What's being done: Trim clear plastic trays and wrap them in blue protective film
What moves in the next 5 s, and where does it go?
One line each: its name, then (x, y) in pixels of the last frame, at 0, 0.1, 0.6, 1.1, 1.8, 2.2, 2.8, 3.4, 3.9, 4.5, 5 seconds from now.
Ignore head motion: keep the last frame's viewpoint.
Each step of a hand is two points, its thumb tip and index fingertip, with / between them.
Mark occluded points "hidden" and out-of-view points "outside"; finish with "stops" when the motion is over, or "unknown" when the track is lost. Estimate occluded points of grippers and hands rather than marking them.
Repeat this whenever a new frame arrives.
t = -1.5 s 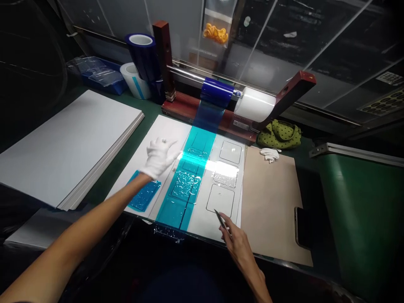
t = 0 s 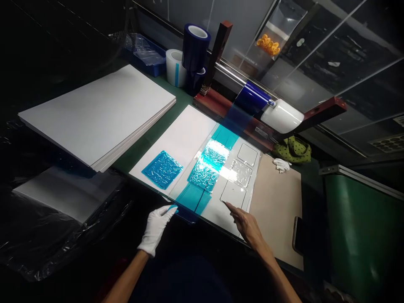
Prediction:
small metal knife: (227, 205) (226, 206) (219, 207) (218, 177) (207, 160) (226, 174) (220, 192) (229, 199) (224, 204) (250, 202) (254, 194)
blue film-covered plastic tray: (193, 198) (185, 194) (163, 170) (162, 168) (162, 168) (162, 168) (162, 168) (162, 168) hidden hidden hidden
blue film-covered plastic tray: (203, 176) (203, 176) (203, 176) (203, 176) (203, 176) (203, 176) (203, 176) (190, 175) (163, 169) stops
left hand: (177, 206)/(176, 205) (168, 199)/(167, 202) (152, 169)/(150, 169) (179, 171)/(175, 163) (199, 168)/(198, 160) (200, 169)/(193, 161) (197, 193)/(199, 190) (185, 183)/(181, 183) (161, 178)/(158, 177) (176, 186)/(168, 178) (242, 192)/(248, 173)
right hand: (236, 215)/(227, 203) (234, 217)/(225, 204) (228, 216)/(219, 203) (224, 183)/(216, 173) (213, 162)/(203, 156) (235, 177)/(224, 171) (223, 196)/(222, 195) (230, 203)/(230, 203) (225, 209)/(225, 208) (254, 206)/(251, 206) (257, 198)/(255, 198)

